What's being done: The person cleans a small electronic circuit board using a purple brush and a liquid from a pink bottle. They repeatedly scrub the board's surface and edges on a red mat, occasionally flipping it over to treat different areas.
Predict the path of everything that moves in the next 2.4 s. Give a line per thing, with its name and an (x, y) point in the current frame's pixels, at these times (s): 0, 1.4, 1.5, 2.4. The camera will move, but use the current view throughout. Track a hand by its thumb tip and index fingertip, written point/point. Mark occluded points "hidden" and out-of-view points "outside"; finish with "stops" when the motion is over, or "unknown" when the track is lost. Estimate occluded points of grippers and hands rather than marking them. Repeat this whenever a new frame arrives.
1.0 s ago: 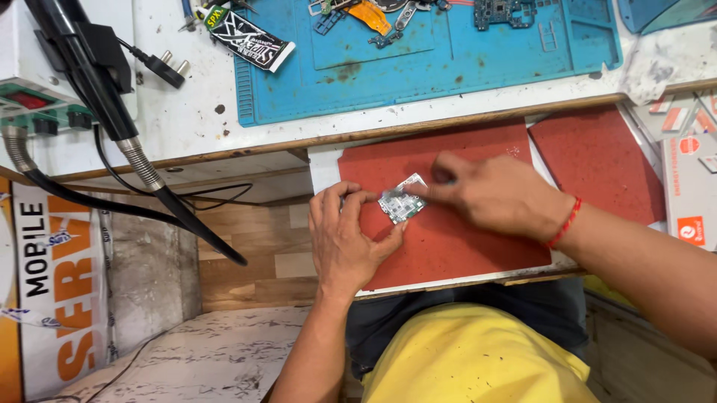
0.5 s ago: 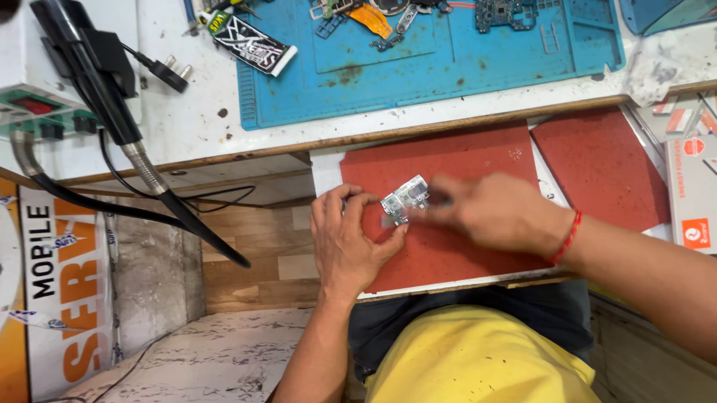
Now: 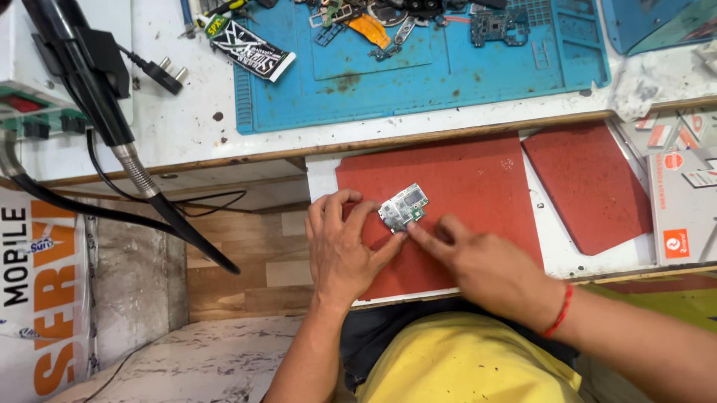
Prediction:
small cleaning brush: (408, 227) hidden hidden (429, 202)
left hand: (400, 236)/(374, 205) (413, 194)/(392, 160) (423, 182)/(402, 146) (405, 235)/(380, 208)
right hand: (463, 247)/(418, 209) (482, 212)/(449, 165) (483, 220)/(448, 172) (477, 238)/(434, 192)

